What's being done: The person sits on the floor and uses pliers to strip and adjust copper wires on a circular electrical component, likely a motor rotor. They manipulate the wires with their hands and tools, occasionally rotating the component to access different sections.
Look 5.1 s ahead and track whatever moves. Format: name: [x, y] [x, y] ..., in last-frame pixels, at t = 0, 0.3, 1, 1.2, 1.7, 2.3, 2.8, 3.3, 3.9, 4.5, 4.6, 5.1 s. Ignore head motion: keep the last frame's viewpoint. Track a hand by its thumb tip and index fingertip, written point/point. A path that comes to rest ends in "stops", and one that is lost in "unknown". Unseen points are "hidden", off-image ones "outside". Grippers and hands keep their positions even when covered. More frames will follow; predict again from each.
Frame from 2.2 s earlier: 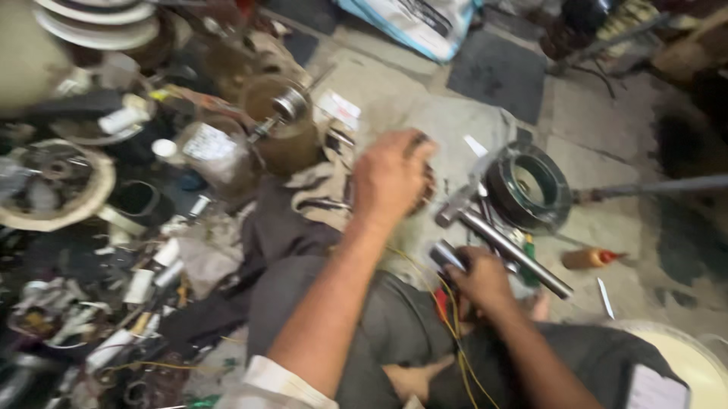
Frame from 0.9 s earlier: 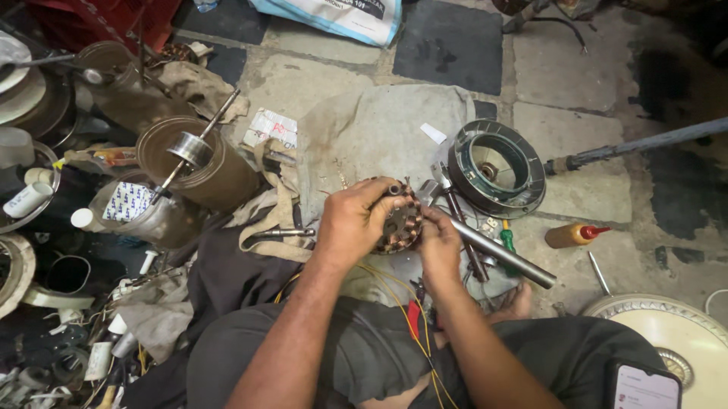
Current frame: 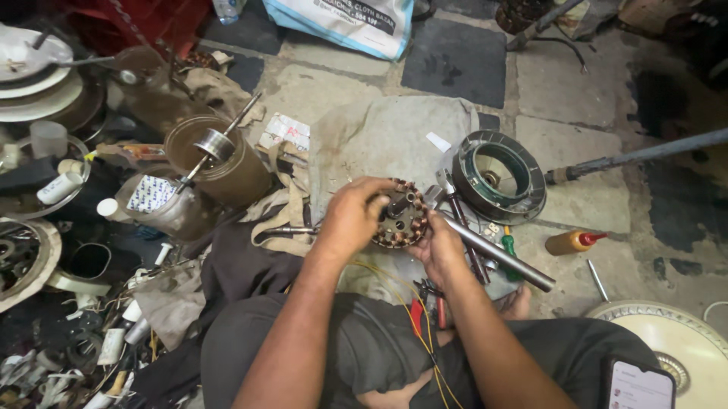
round motor stator with copper windings: [397, 216] [388, 210] [396, 218] [396, 218] [396, 220] [382, 216] [382, 216] [382, 216] [378, 210] stops
red-handled wire stripper: [423, 303] [423, 303] [423, 303] [423, 303] [423, 304] [416, 294] [447, 250] [414, 255] [389, 219] [377, 219] stops
left hand: [385, 201]/[390, 185] [344, 199]/[333, 181] [345, 221]/[349, 215] [358, 213]/[347, 213] [369, 218]/[354, 217] [329, 196]/[325, 188] [426, 265]/[403, 220] [409, 265]/[393, 238] [362, 218]/[352, 210] [364, 217]/[357, 214] stops
right hand: [433, 212]/[416, 210] [436, 215]/[417, 214] [427, 288]/[424, 276] [430, 287]/[433, 276] [429, 306]/[440, 286] [430, 309]/[438, 307] [456, 279]/[462, 268] [410, 310]/[418, 258] [409, 248]/[389, 180] [400, 227]/[381, 180] [399, 226]/[380, 178] [392, 227]/[382, 185]

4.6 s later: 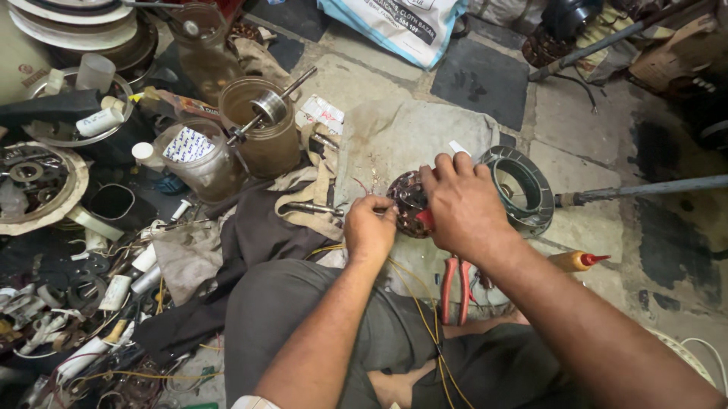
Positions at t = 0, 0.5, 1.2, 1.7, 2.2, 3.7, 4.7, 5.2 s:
red-handled wire stripper: [421, 208] [417, 205] [445, 175] [465, 152] [425, 196] [412, 281] stops
left hand: [394, 209]/[388, 206] [394, 210]/[389, 207] [397, 204]/[382, 192] [394, 198]/[385, 184] [394, 197]/[390, 185] [390, 205]/[382, 192] [389, 208]/[384, 192] [379, 211]/[388, 197]
right hand: [439, 219]/[429, 171] [432, 220]/[429, 178] [444, 204]/[465, 161] [453, 177]/[478, 138] [433, 214]/[438, 171] [429, 262]/[459, 253] [424, 196]/[425, 186] [427, 204]/[428, 195]

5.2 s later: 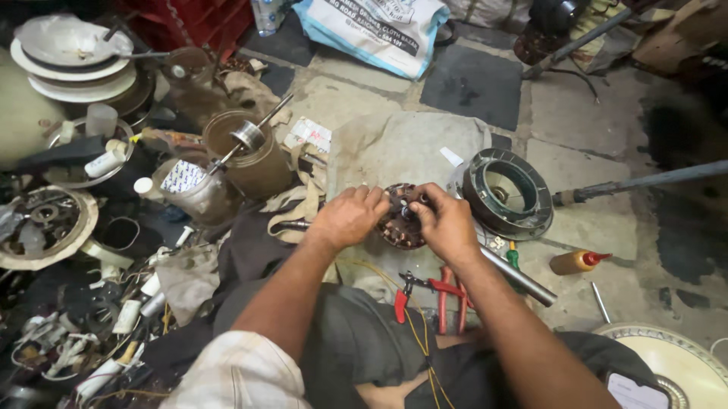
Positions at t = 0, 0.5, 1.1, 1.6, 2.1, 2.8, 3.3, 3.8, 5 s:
left hand: [371, 215]/[379, 201] [382, 206]/[385, 201] [388, 211]/[391, 203] [394, 199]/[392, 195] [393, 212]/[391, 198] [391, 206]/[377, 172] [399, 206]/[388, 188] [399, 204]/[389, 187] [397, 204]/[397, 183]
right hand: [413, 205]/[413, 195] [414, 206]/[416, 197] [413, 204]/[415, 195] [411, 204]/[413, 195] [444, 218]/[449, 187] [430, 210]/[435, 185] [408, 192]/[420, 183] [447, 192]/[443, 182] [451, 229]/[445, 201]

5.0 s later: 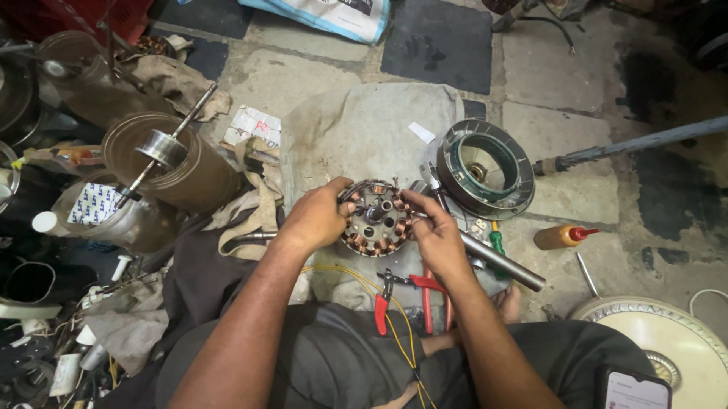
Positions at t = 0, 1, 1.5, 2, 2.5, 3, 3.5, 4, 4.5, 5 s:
round motor stator with copper windings: [374, 217] [364, 218] [363, 213] [355, 215] [349, 216] [361, 224] [362, 224] [358, 225] [359, 222] [346, 235]
left hand: [352, 209]/[349, 183] [347, 197]/[340, 193] [350, 191]/[342, 185] [342, 186]/[344, 170] [323, 191]/[314, 181] [331, 202]/[335, 183] [336, 198]/[342, 184] [335, 200]/[339, 184] [338, 193]/[341, 184] [262, 229]/[255, 233]
right hand: [416, 226]/[405, 195] [397, 232]/[406, 207] [398, 224]/[408, 200] [376, 207]/[379, 190] [371, 206]/[374, 189] [403, 216]/[401, 198] [386, 217]/[388, 209] [381, 225]/[381, 213] [390, 205]/[393, 196] [406, 294]/[407, 279]

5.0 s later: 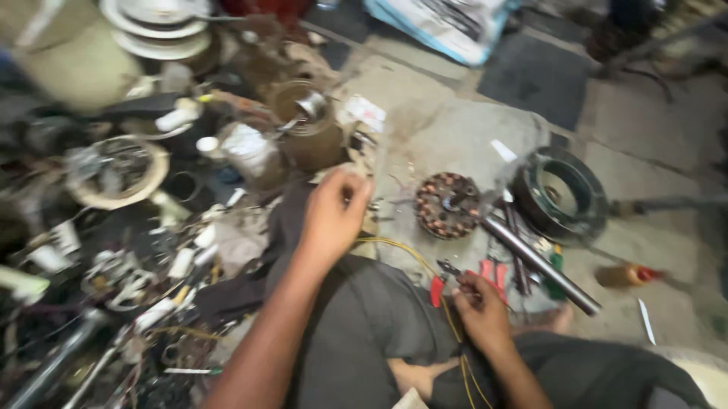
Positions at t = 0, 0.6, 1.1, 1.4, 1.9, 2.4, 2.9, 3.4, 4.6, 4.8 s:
left hand: [367, 186]/[358, 191] [380, 396]/[382, 399] [372, 384]/[373, 382] [245, 287]/[244, 281] [227, 340]/[200, 319] [439, 249]/[404, 177] [408, 235]/[413, 169] [431, 247]/[413, 167] stops
right hand: [456, 292]/[460, 280] [446, 301]/[449, 288] [444, 291]/[446, 284] [434, 294]/[437, 286] [427, 300]/[436, 289] [434, 285]/[460, 263] [447, 274]/[465, 255] [475, 218]/[483, 203] [449, 207]/[467, 210] [451, 209]/[465, 212]

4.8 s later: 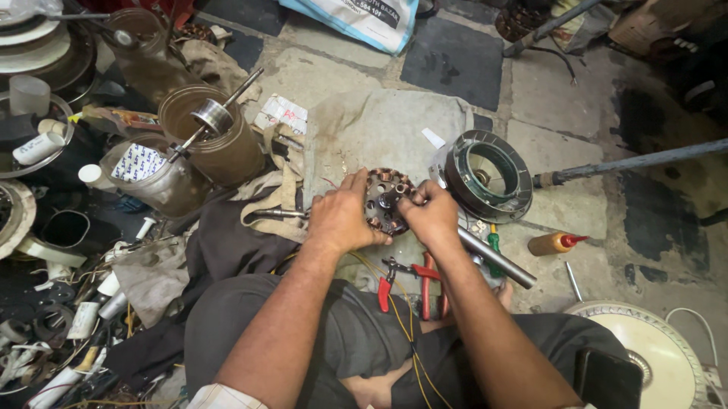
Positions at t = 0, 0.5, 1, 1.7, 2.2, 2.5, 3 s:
right hand: [405, 202]/[419, 204] [405, 208]/[405, 200] [403, 214]/[401, 209] [393, 213]/[408, 210] stops

